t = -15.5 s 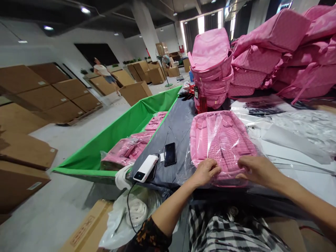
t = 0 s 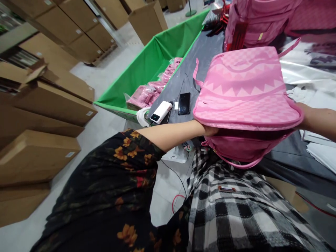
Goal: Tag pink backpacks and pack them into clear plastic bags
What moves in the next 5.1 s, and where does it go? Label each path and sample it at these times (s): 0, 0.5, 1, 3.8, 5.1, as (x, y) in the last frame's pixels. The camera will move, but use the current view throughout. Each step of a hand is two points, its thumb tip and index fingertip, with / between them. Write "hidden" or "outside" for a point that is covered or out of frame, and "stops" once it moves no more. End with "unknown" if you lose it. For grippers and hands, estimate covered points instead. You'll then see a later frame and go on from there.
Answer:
pink shark-pattern backpack: hidden hidden (245, 117) (242, 106) (245, 104)

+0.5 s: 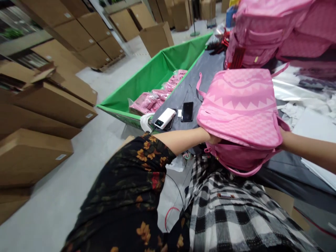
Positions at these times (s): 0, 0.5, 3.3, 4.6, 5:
pink shark-pattern backpack: hidden (244, 126) (241, 116) (245, 115) (244, 113)

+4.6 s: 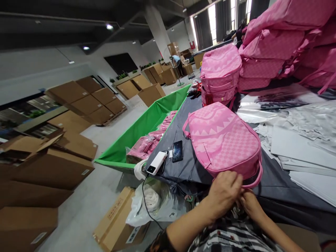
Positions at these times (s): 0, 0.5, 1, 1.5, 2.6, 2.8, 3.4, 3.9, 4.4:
pink shark-pattern backpack: (224, 142) (223, 141) (222, 142) (222, 141) (223, 130) stops
left hand: (246, 188)/(244, 176) (236, 186)/(232, 181) (238, 192)/(224, 186) (208, 156)/(191, 146) (206, 202)/(198, 205) (204, 201)/(197, 204) (194, 206)/(188, 205) (191, 196)/(192, 191) (192, 202)/(185, 198)

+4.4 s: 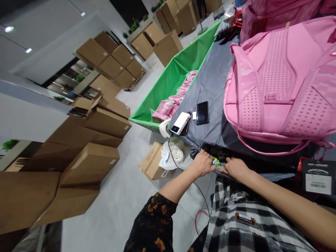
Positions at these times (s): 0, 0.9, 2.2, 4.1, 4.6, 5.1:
white earbud case: hidden hidden (206, 154) (241, 170) (253, 177) (252, 180)
left hand: (217, 166)/(209, 162) (224, 183)/(224, 177) (215, 171)/(217, 168) (244, 185)/(234, 167) (257, 191)/(249, 174) (258, 193)/(250, 176)
right hand: (223, 169)/(228, 170) (214, 159)/(204, 153) (209, 160)/(205, 156) unknown

